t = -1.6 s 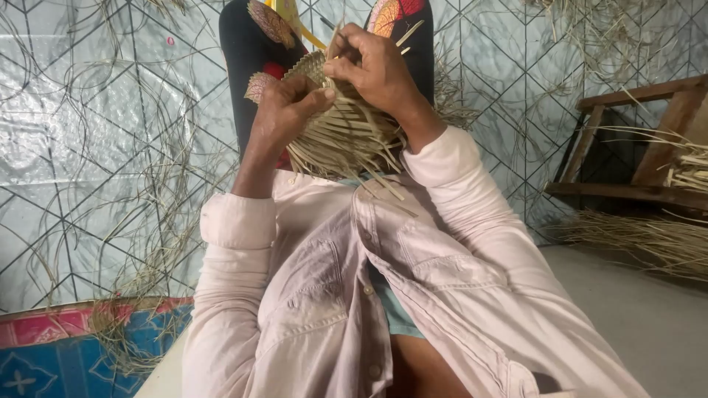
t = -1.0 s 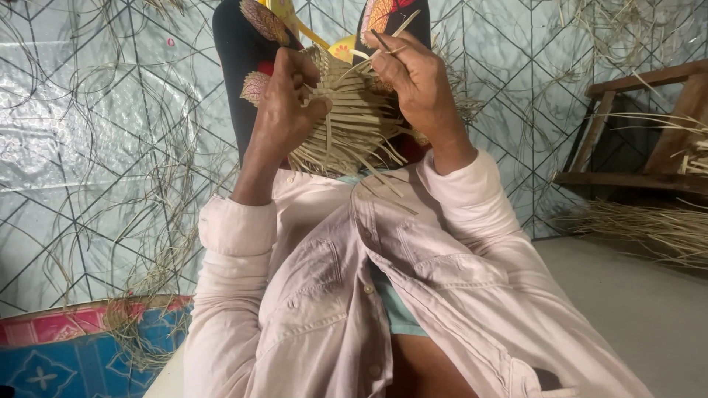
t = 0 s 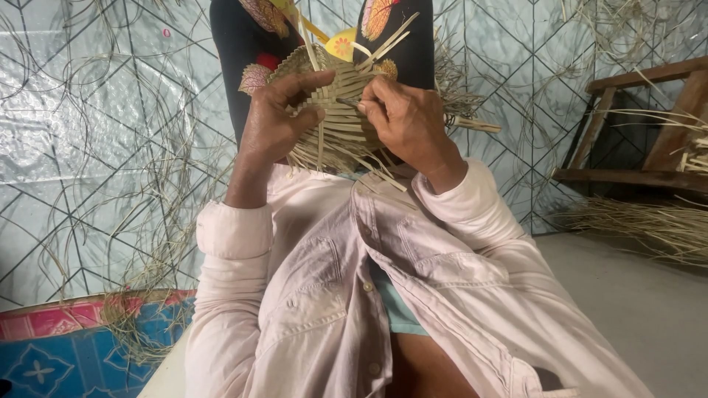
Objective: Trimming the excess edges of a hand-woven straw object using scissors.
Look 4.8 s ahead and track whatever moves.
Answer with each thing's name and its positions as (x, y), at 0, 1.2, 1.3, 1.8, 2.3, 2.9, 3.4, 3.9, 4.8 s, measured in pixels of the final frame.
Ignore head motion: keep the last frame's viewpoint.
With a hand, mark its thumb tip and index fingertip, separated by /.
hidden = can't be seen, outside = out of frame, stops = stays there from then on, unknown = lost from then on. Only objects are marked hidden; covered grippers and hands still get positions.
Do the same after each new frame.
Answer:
metal weaving tool with wooden handle: (440, 118) (422, 97) (423, 98) (409, 100) (398, 96) (395, 97) (388, 93) stops
left hand: (321, 112)/(329, 74) (326, 108)/(337, 72) (325, 106)/(338, 70) (335, 126)/(338, 127) (323, 113)/(311, 111) (301, 106)/(308, 98) (304, 95)/(311, 90) (304, 95)/(306, 90) (303, 100)/(305, 97)
right hand: (366, 97)/(374, 109) (343, 95)/(359, 91) (338, 94)/(354, 87) (351, 101)/(357, 93) (348, 96)/(358, 93) stops

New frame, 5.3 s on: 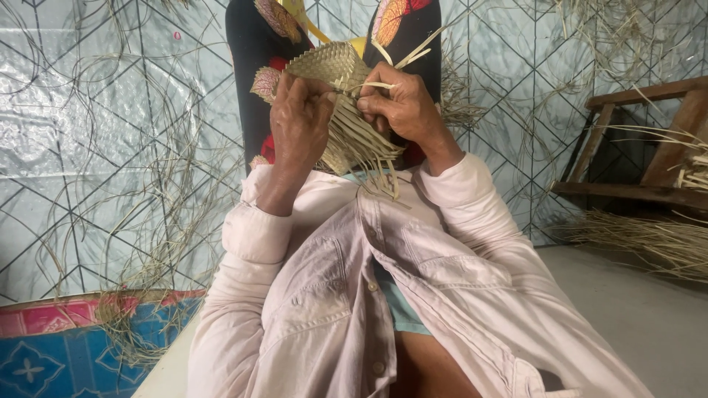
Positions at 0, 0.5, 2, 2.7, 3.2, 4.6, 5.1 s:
metal weaving tool with wooden handle: (398, 102) (400, 103) (431, 109) (430, 112) (435, 132) (421, 129) (425, 129)
left hand: (328, 95)/(325, 95) (326, 92)/(322, 97) (332, 85)/(332, 92) (331, 86)/(332, 90) (307, 98)/(308, 100) (307, 131)/(305, 97) (320, 99)/(304, 93)
right hand: (358, 101)/(368, 102) (355, 101)/(366, 102) (377, 95)/(378, 95) (375, 114)/(375, 109) (391, 114)/(391, 114) (384, 110)/(378, 105) (393, 101)/(391, 102)

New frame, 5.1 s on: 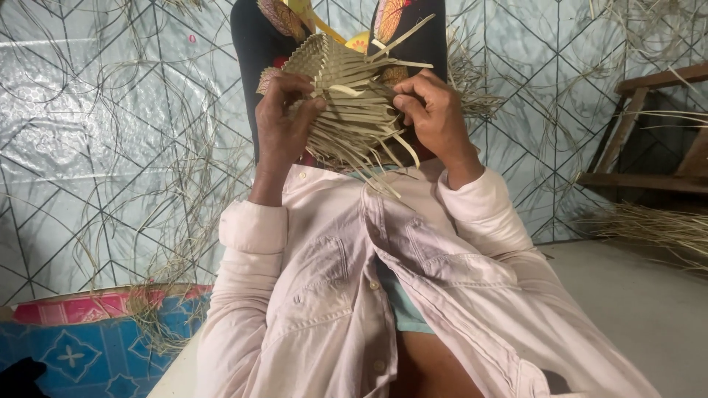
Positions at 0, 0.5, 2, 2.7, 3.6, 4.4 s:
woven straw basket: (341, 102) (339, 100) (342, 99) (338, 92) (352, 95) (321, 70)
metal weaving tool with wooden handle: (434, 124) (446, 118) (448, 103) (445, 92) (416, 62) (417, 125)
left hand: (324, 98)/(308, 91) (316, 88)/(302, 90) (316, 91)/(318, 87) (299, 71)/(305, 68) (336, 73)/(333, 83) (359, 114)/(355, 107)
right hand: (400, 96)/(398, 97) (415, 94)/(410, 94) (419, 89)/(417, 85) (438, 94)/(438, 84) (370, 58)/(386, 63) (362, 123)/(361, 117)

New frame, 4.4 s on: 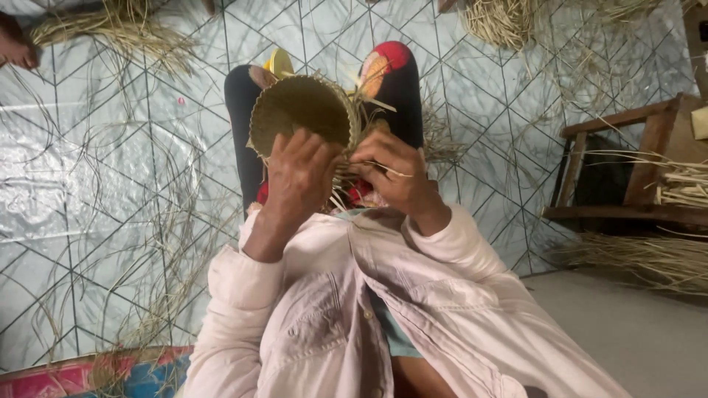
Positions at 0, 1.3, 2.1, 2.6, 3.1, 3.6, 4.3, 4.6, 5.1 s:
woven straw basket: (308, 124) (337, 121) (329, 153) (321, 161) stops
metal weaving tool with wooden handle: (393, 166) (434, 199) (433, 180) (390, 190) (416, 162) (404, 150) (397, 156) (398, 157) (402, 160)
left hand: (342, 159)/(338, 154) (294, 175)/(293, 178) (301, 188)/(290, 181) (307, 177)/(289, 163) (316, 173)/(304, 153) (310, 175)/(302, 156) (306, 162)/(307, 161) (308, 164)/(310, 166) (309, 172)/(315, 170)
right hand: (345, 166)/(344, 161) (420, 202)/(418, 199) (420, 179)/(432, 145) (329, 211)/(329, 172) (385, 162)/(364, 148) (346, 142)/(345, 153) (338, 153)/(333, 154) (344, 148)/(335, 155) (346, 155)/(343, 162)

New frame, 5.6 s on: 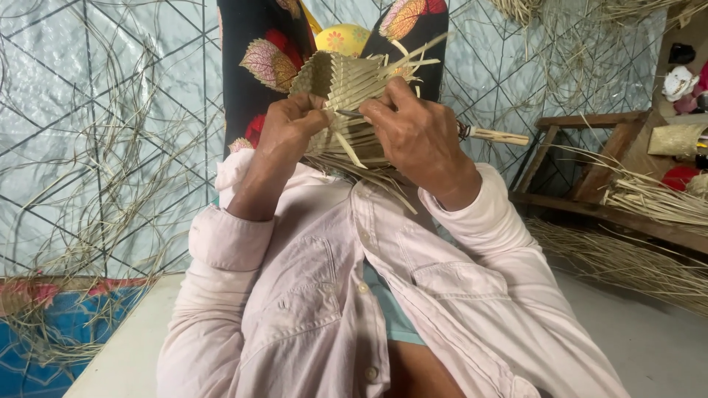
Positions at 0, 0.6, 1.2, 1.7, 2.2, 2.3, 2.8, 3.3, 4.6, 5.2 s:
woven straw basket: (347, 111) (347, 110) (348, 111) (350, 110) (350, 109) (349, 110) (352, 108) (355, 108) (351, 113) (351, 96)
metal weaving tool with wooden handle: (440, 127) (447, 131) (447, 125) (457, 126) (453, 129) (452, 129) (457, 134) (429, 114) (411, 120) (415, 118)
left hand: (327, 118)/(333, 118) (332, 116)/(338, 115) (333, 118)/(335, 120) (334, 141)/(345, 113) (334, 105)/(322, 135) (336, 107)/(321, 136) (348, 110)/(340, 122) (344, 109)/(344, 119) (351, 103)/(326, 124) (356, 128)/(365, 127)
right hand: (371, 111)/(368, 117) (378, 113)/(377, 120) (384, 106)/(374, 109) (390, 111)/(389, 116) (389, 115)/(386, 119) (387, 115)/(386, 117) (386, 114)/(387, 123) (373, 115)/(374, 117) (368, 116)/(374, 117) (368, 103)/(379, 103)

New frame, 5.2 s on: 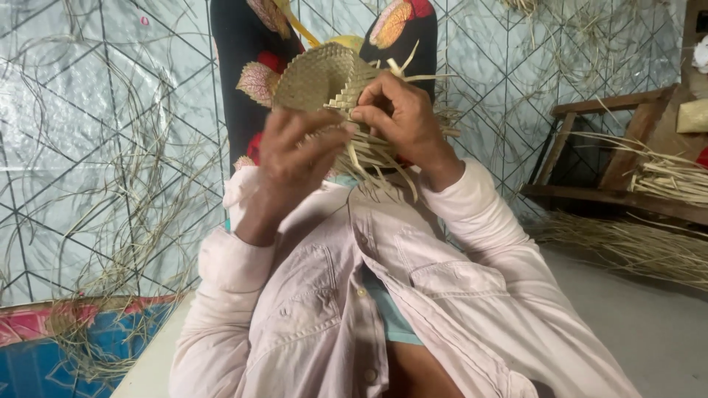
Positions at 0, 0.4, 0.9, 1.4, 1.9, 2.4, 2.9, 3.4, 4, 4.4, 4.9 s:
metal weaving tool with wooden handle: (400, 119) (403, 127) (396, 131) (395, 132) (394, 133) (397, 132) (390, 132) (390, 132) (393, 132) (395, 133) (404, 129)
left hand: (341, 136)/(349, 134) (324, 126)/(305, 124) (323, 115)/(300, 117) (326, 122)/(319, 123) (322, 120)/(314, 118) (330, 118)/(320, 112) (322, 121)/(318, 117) (322, 115)/(318, 113) (337, 124)/(323, 95) (337, 117)/(341, 100) (331, 123)/(350, 98)
right hand: (353, 110)/(363, 109) (353, 108)/(363, 104) (349, 107)/(361, 108) (347, 115)/(355, 115) (348, 119)/(353, 121) (352, 115)/(357, 117) (355, 117)/(358, 119) (358, 116)/(360, 117) (361, 116)/(364, 115) (361, 120)/(369, 124) (368, 117)/(369, 116)

